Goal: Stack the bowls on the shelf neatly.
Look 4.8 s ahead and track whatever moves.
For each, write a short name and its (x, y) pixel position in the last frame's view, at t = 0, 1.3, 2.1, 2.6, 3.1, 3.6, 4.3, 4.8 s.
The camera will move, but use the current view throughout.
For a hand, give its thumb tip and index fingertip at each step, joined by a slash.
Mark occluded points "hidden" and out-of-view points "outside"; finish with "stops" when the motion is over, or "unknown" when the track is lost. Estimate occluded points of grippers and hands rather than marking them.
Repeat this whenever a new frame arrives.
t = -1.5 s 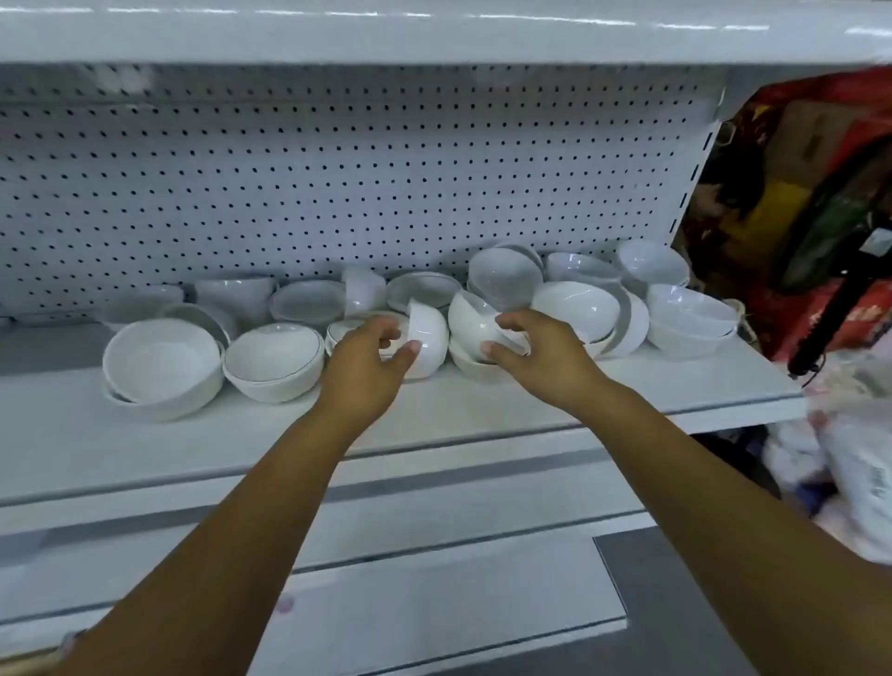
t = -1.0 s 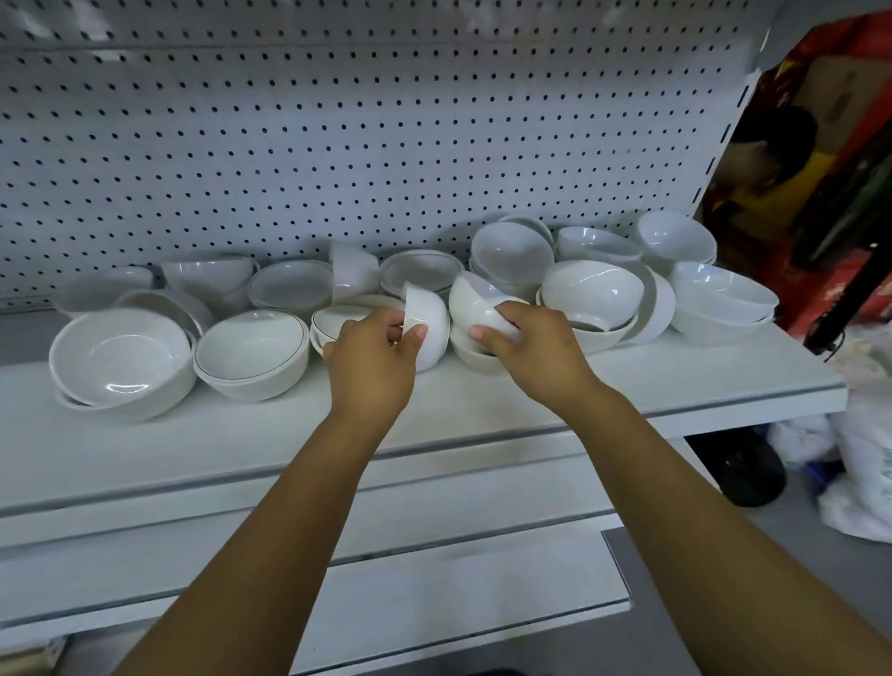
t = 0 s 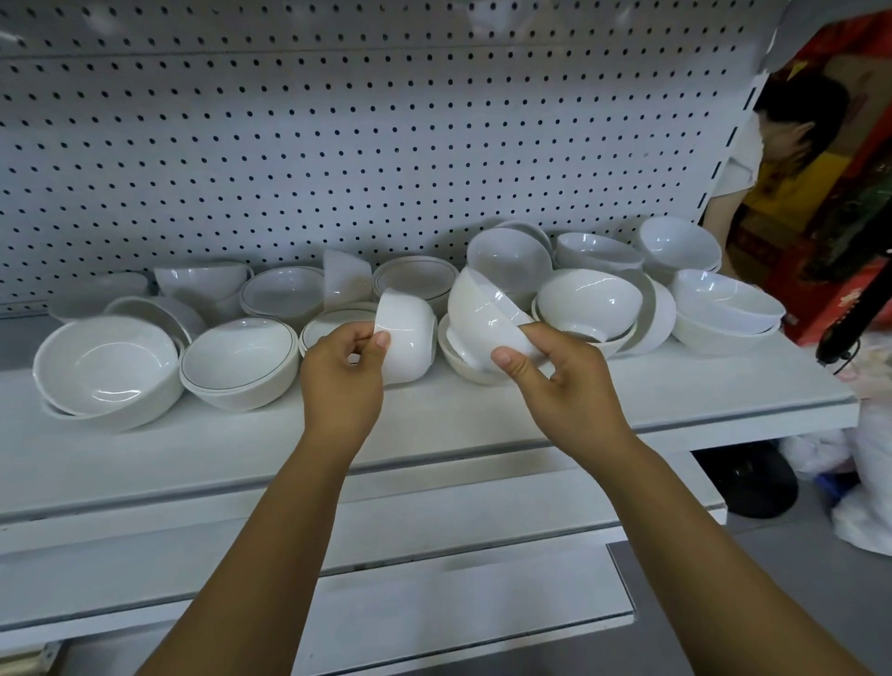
small white ceramic bowl: (488, 322) (444, 417) (452, 418) (445, 415) (416, 435) (421, 451) (441, 443) (449, 435)
small white ceramic bowl: (590, 304) (590, 304) (580, 302) (561, 302) (464, 380) (434, 404) stops
white straight-sided bowl: (404, 336) (406, 340) (406, 340) (406, 340) (406, 340) (406, 340) (406, 340) (419, 316)
left hand: (379, 330)/(383, 329) (439, 473)/(404, 418) (478, 474)/(413, 383) (465, 479)/(407, 381) (459, 483)/(403, 370) (440, 467)/(403, 374) (443, 458)/(394, 373) (447, 450)/(393, 370)
right hand: (499, 349)/(498, 355) (478, 465)/(485, 422) (573, 283)/(590, 285) (558, 307)/(573, 303) (476, 432)/(491, 421) (453, 451)/(460, 438) (463, 336)/(458, 309) (393, 327)/(397, 296)

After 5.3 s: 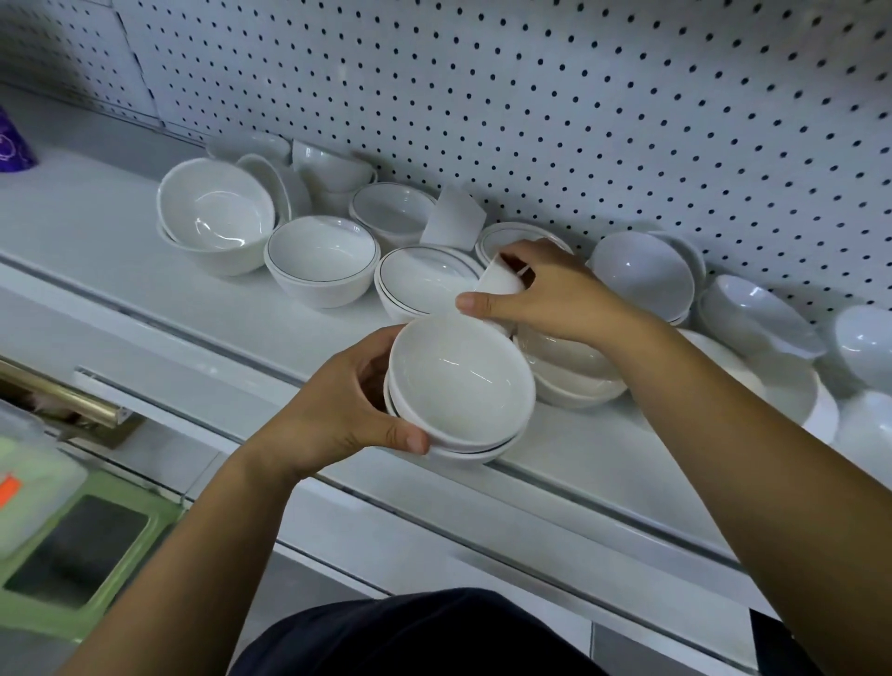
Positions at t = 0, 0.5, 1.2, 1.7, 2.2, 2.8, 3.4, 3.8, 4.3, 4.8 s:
small white ceramic bowl: (457, 425) (404, 412) (352, 389) (348, 385) (378, 393) (374, 404) (374, 407) (373, 409) (370, 409) (374, 393)
small white ceramic bowl: (461, 381) (405, 369) (350, 343) (348, 340) (378, 349) (368, 376) (366, 381) (365, 383) (362, 384) (373, 351)
white straight-sided bowl: (499, 290) (490, 301) (478, 296) (497, 253) (424, 273) (384, 337) (388, 341) (391, 340) (392, 341) (436, 272)
left hand: (432, 441)/(431, 335) (383, 432)/(386, 329) (332, 401)/(341, 309) (333, 410)/(348, 311) (377, 420)/(379, 319) (357, 393)/(364, 300) (355, 399)/(367, 310) (342, 369)/(368, 301) (341, 372)/(369, 307) (370, 418)/(377, 290)
right hand: (458, 300)/(490, 267) (456, 311)/(492, 253) (450, 316)/(495, 255) (462, 269)/(513, 222) (448, 301)/(515, 246) (393, 379)/(459, 308) (389, 385)/(458, 319) (394, 400)/(453, 321) (380, 393)/(438, 311) (444, 257)/(470, 249)

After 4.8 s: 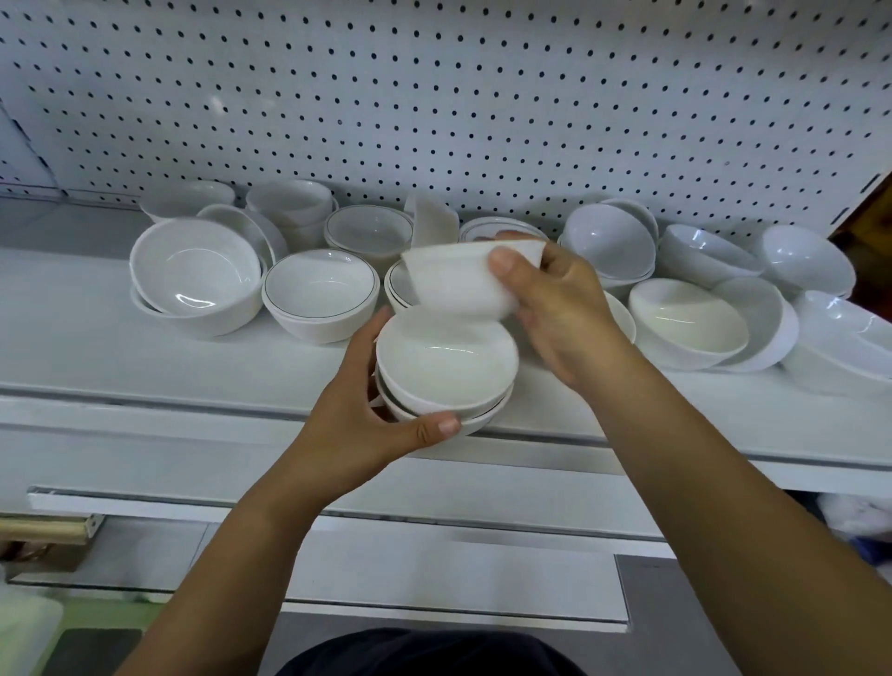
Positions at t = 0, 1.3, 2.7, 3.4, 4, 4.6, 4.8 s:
small white ceramic bowl: (443, 404) (505, 398) (517, 393) (499, 404) (505, 406) (518, 422) (594, 449)
small white ceramic bowl: (446, 362) (502, 360) (514, 350) (503, 380) (508, 383) (523, 397) (599, 423)
white straight-sided bowl: (470, 277) (438, 274) stops
small white ceramic bowl: (609, 241) (615, 232) (609, 239) (514, 330) (520, 330) (539, 344) (627, 366)
left hand: (455, 426)/(410, 308) (533, 427)/(456, 321) (520, 408)/(468, 318) (498, 395)/(458, 325) (496, 381)/(456, 315) (508, 388)/(483, 309) (600, 423)/(549, 325)
right hand: (484, 261)/(487, 249) (580, 227)/(588, 251) (639, 241)/(640, 221) (555, 362)/(540, 363) (562, 412)/(585, 352) (528, 453)/(574, 367) (607, 481)/(648, 388)

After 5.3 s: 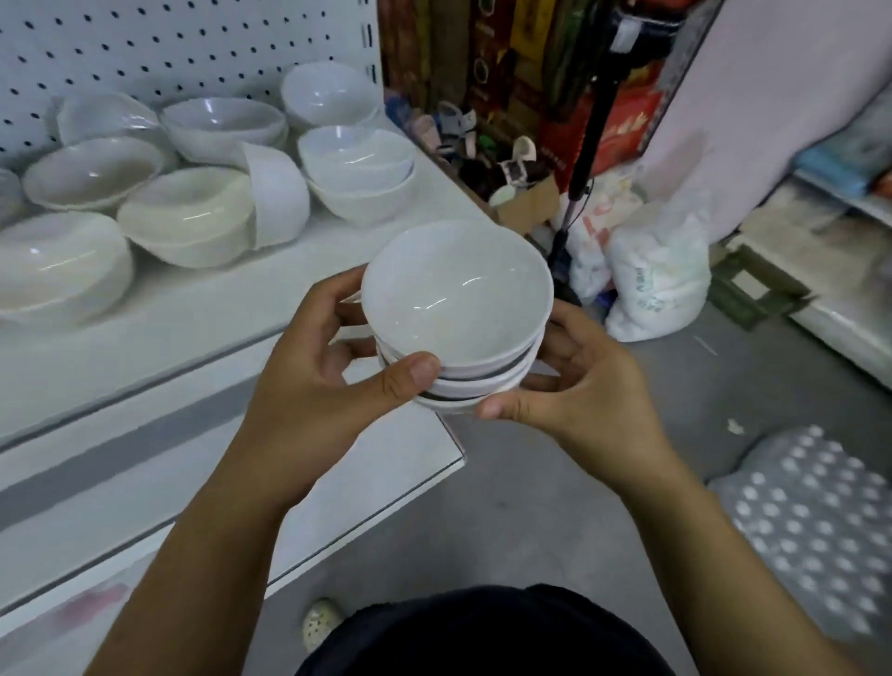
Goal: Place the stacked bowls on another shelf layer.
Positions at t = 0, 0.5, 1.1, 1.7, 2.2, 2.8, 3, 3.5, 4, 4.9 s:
small white ceramic bowl: (457, 390) outside outside outside outside outside outside outside outside outside
small white ceramic bowl: (457, 362) outside outside outside outside outside outside outside outside outside
small white ceramic bowl: (457, 295) outside outside outside outside outside outside outside outside outside
left hand: (427, 371)/(386, 271) outside/(870, 280) outside outside outside outside outside outside outside outside
right hand: (484, 410)/(513, 301) outside outside outside outside outside outside outside outside outside

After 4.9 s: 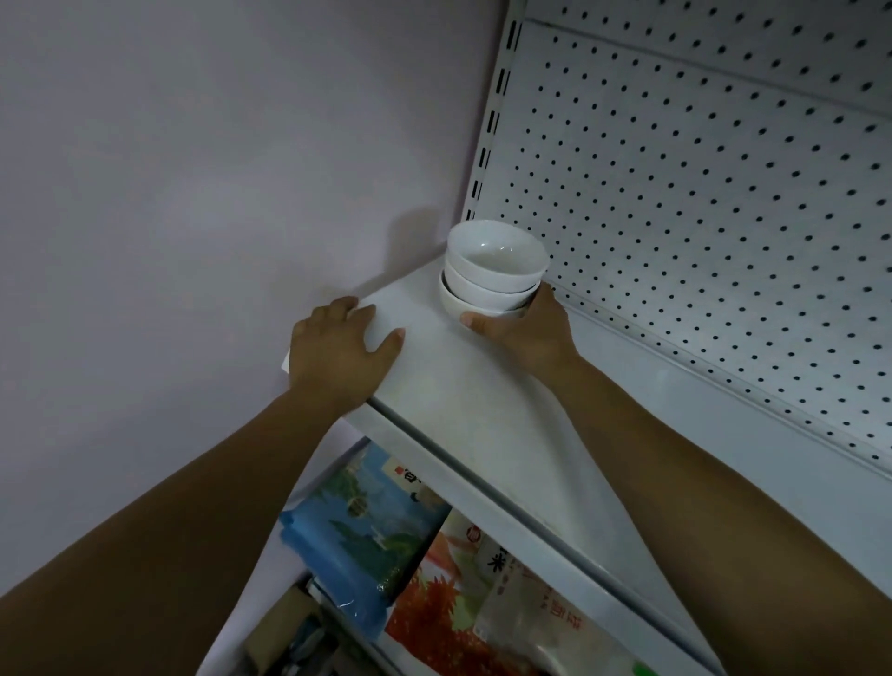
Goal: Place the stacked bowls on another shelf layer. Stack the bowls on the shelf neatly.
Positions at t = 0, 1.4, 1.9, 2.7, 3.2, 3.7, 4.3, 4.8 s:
small white ceramic bowl: (484, 304) (488, 268) (488, 268) hidden hidden hidden hidden hidden
small white ceramic bowl: (491, 286) (491, 248) (491, 248) hidden hidden hidden hidden hidden
small white ceramic bowl: (496, 256) (497, 222) (497, 222) hidden hidden hidden hidden hidden
left hand: (398, 331)/(369, 313) (399, 334)/(374, 312) outside unknown
right hand: (462, 315)/(504, 276) (486, 345)/(523, 311) outside/(186, 548) unknown

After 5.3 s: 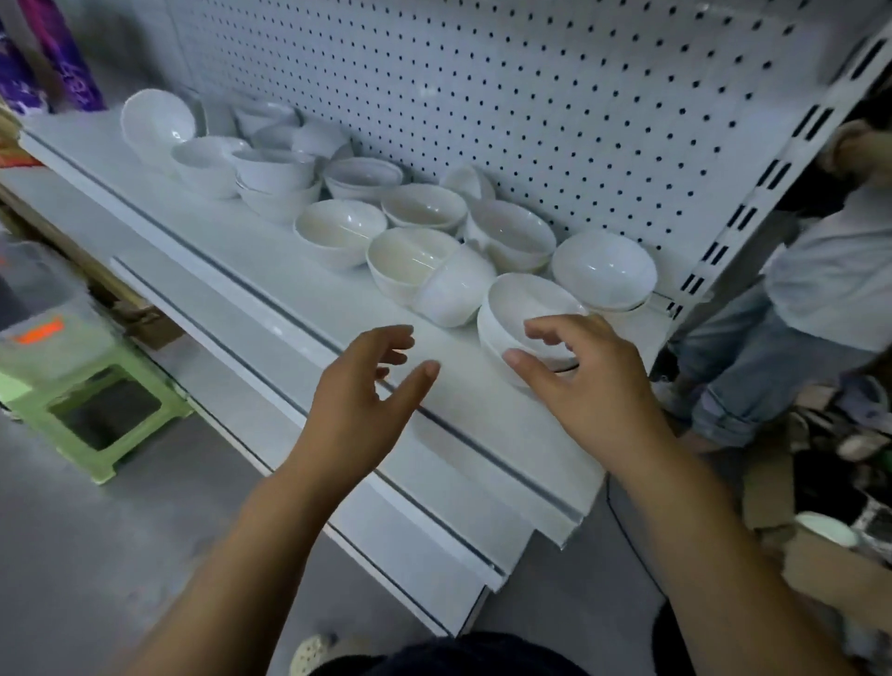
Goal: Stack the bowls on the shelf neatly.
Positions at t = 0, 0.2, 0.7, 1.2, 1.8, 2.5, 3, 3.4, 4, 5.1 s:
glossy white bowl: (535, 316) (536, 318) (534, 313) (436, 309) (423, 328) (424, 335) (424, 336) (426, 340) (403, 361) (316, 340)
glossy white bowl: (604, 270) (604, 270) (604, 270) (604, 270) (604, 270) (593, 267) (587, 257) (479, 269) (416, 310) (328, 297)
left hand: (434, 362)/(415, 330) (451, 344)/(448, 332) (427, 317)/(442, 329) (383, 269)/(438, 293) (374, 307)/(428, 290) (378, 316)/(429, 290) (379, 316)/(429, 291) (381, 309)/(427, 293) (375, 296)/(426, 314) (304, 327)/(321, 278)
right hand: (511, 359)/(522, 334) (503, 352)/(525, 371) (517, 330)/(524, 344) (413, 341)/(418, 356) (545, 273)/(550, 272) (556, 271)/(563, 287) (604, 245)/(595, 254) (496, 264)/(487, 257) (428, 327)/(422, 341) (455, 205)/(484, 241)

